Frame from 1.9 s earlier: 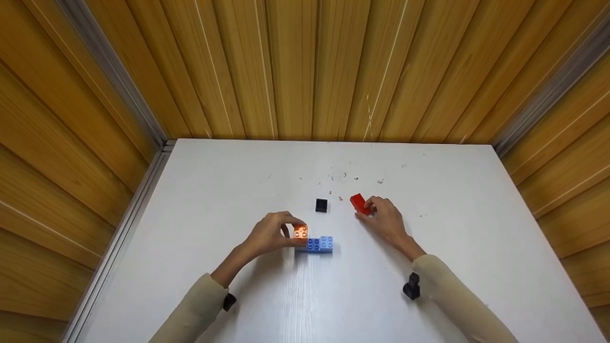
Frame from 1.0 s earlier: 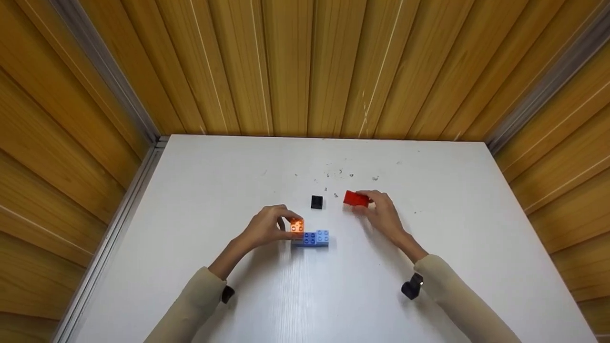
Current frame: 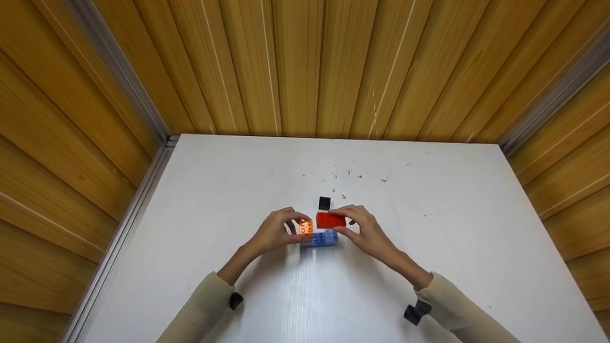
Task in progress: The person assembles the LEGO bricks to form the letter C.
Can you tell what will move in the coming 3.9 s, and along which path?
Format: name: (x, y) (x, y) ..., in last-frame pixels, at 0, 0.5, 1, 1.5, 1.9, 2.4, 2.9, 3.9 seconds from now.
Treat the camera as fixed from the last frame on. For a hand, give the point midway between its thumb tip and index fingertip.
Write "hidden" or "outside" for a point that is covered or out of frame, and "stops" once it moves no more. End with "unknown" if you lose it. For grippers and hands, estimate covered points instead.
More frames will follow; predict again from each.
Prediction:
red LEGO brick: (331, 220) (327, 223) (321, 223) (321, 225) (321, 225) (320, 225) (321, 226) (305, 223)
multicolored LEGO stack with blue base: (315, 237) (315, 238) (314, 238) (315, 238) (315, 239) (315, 239) (315, 239) (303, 238)
right hand: (336, 224) (331, 228) (326, 229) (326, 230) (326, 231) (328, 226) (340, 215) (335, 206)

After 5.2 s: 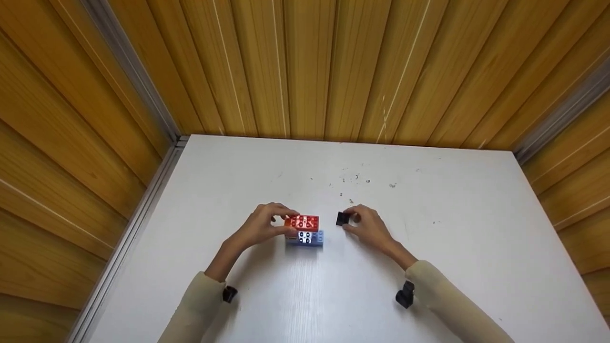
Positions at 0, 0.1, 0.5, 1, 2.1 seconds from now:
red LEGO brick: (304, 223) (305, 223) (306, 221) (318, 221) (324, 224)
small black LEGO brick: (342, 218) (347, 224) (358, 230) (356, 226) (344, 227)
multicolored LEGO stack with blue base: (301, 237) (302, 237) (303, 236) (314, 236) (321, 238)
left hand: (303, 226) (303, 226) (305, 225) (317, 225) (332, 226)
right hand: (350, 224) (354, 228) (365, 235) (363, 232) (350, 233)

